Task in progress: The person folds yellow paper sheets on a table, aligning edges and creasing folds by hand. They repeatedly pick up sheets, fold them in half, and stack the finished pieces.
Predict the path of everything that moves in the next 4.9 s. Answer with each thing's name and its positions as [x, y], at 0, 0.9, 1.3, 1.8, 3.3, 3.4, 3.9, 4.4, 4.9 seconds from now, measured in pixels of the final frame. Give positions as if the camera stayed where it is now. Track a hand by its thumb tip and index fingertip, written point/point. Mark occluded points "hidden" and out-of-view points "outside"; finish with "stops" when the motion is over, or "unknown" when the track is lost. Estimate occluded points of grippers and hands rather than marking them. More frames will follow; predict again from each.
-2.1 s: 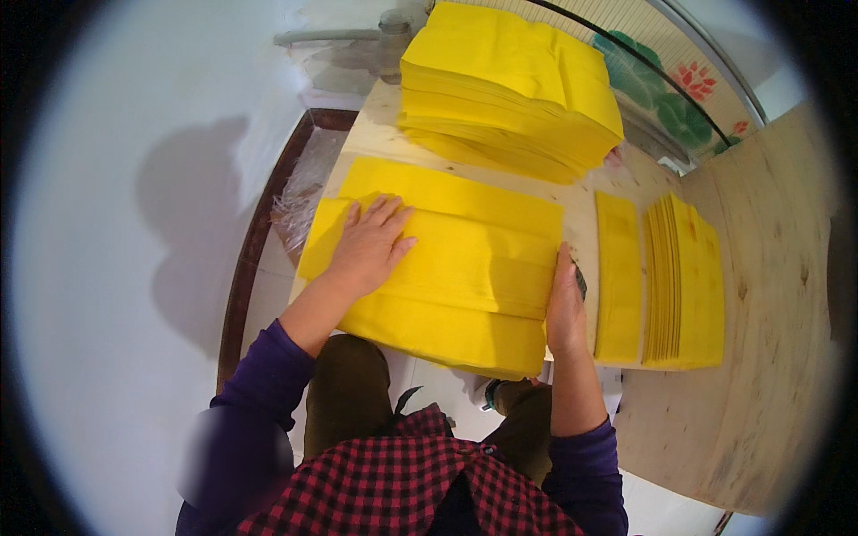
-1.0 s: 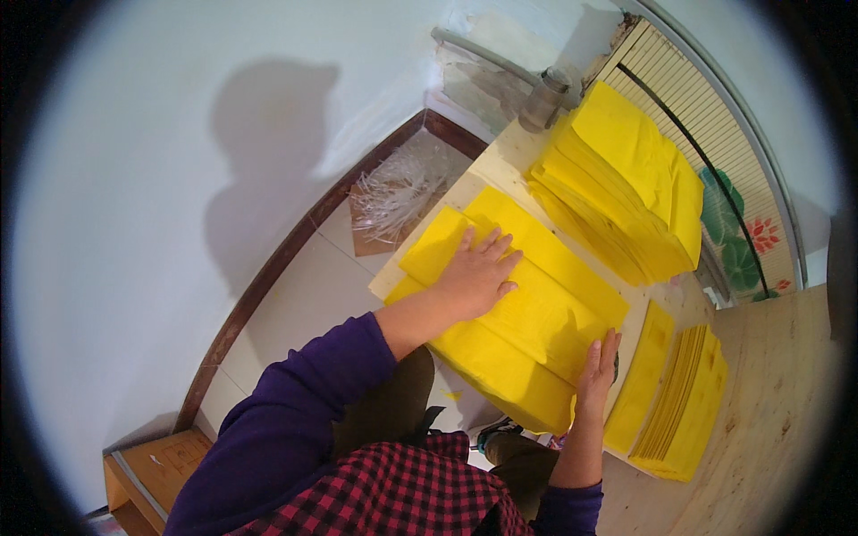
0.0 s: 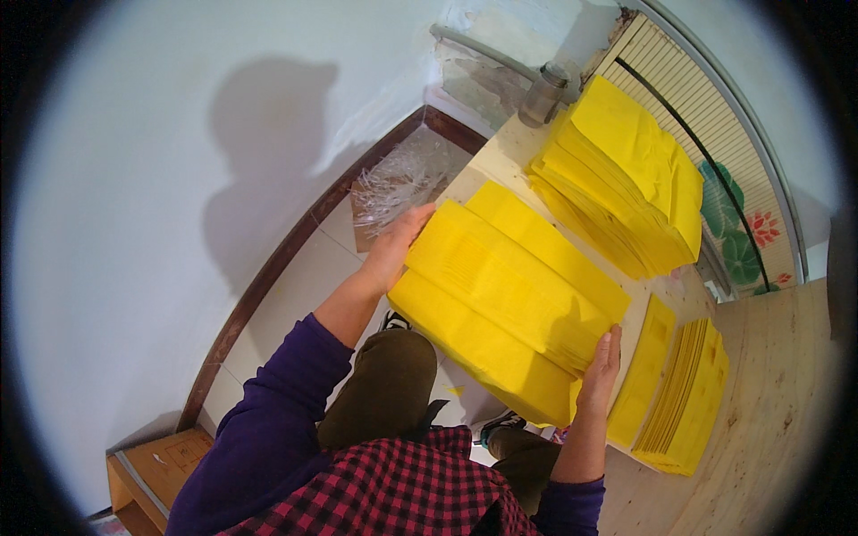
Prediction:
left hand: [412, 208]/[436, 208] [440, 219]/[440, 198] [437, 220]/[438, 194] [433, 217]/[436, 193] [497, 270]/[508, 237] [496, 271]/[507, 239] unknown
right hand: [607, 334]/[615, 325] [588, 337]/[606, 326] [619, 334]/[633, 318] [613, 341]/[613, 334] [598, 337]/[607, 327] [598, 337]/[606, 327] [591, 340]/[602, 329] [594, 330]/[608, 319] [594, 336]/[603, 325]

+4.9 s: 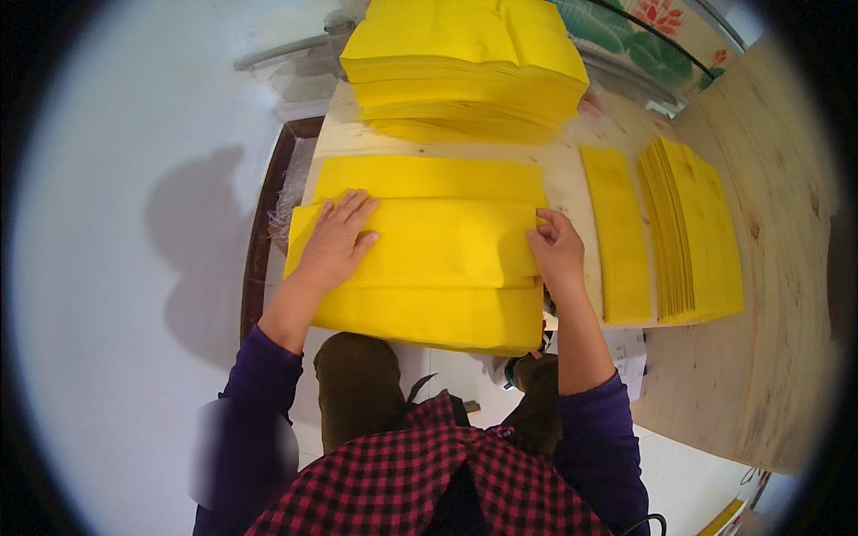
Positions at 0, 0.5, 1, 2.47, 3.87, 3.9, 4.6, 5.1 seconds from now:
left hand: [373, 235]/[373, 200] [366, 232]/[367, 199] [308, 214]/[308, 191] [337, 235]/[332, 210] [336, 251]/[328, 225] [335, 249]/[327, 223] [385, 227]/[352, 196] [362, 225]/[327, 199]
right hand: [531, 230]/[538, 213] [560, 215]/[549, 199] [528, 216]/[537, 197] [512, 224]/[527, 204] [459, 239]/[503, 202] [459, 239]/[503, 202] [467, 238]/[503, 203] [378, 238]/[414, 192]

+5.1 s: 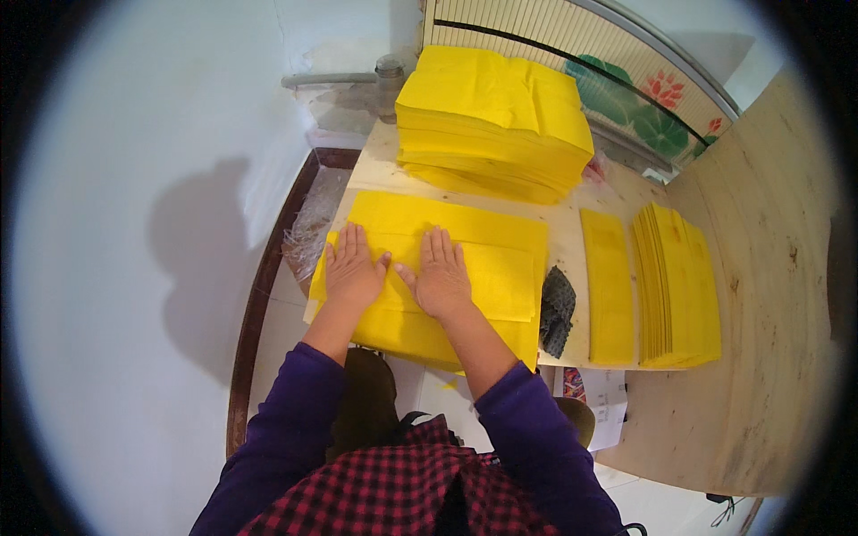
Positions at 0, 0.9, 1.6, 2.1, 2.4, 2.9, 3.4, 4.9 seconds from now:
folded yellow paper sheets: [429, 275] [425, 276] [418, 271] [409, 275] [405, 275] [585, 183] [674, 202] [643, 206]
left hand: [386, 254]/[356, 225] [459, 265]/[440, 231] [291, 264]/[272, 256] [297, 298]/[293, 277] [295, 298]/[287, 271] [501, 251]/[466, 171] [653, 201]/[652, 190] [650, 200]/[646, 189]
right hand: [400, 266]/[436, 232] [485, 270]/[519, 247] [483, 263]/[506, 239] [401, 252]/[404, 235] [390, 248]/[392, 235] [635, 213]/[633, 193] [699, 232]/[698, 222] [649, 219]/[646, 213]

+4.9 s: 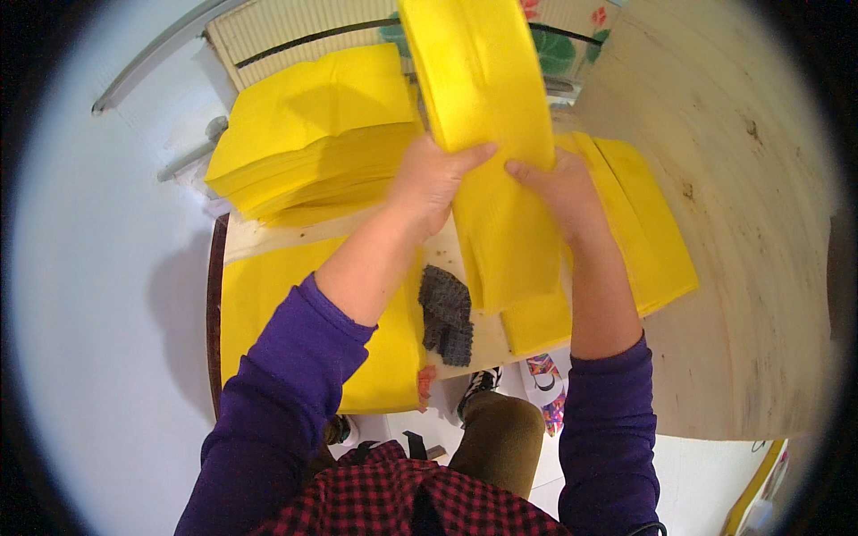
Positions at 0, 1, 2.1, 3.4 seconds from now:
folded yellow paper sheets: [493, 154] [517, 253] stops
left hand: [490, 145]/[490, 131] [507, 226]/[504, 219] [491, 255]/[467, 223] [491, 270]/[478, 235]
right hand: [509, 167]/[509, 159] [551, 330]/[555, 323] [556, 323]/[566, 314] [565, 325]/[572, 318]

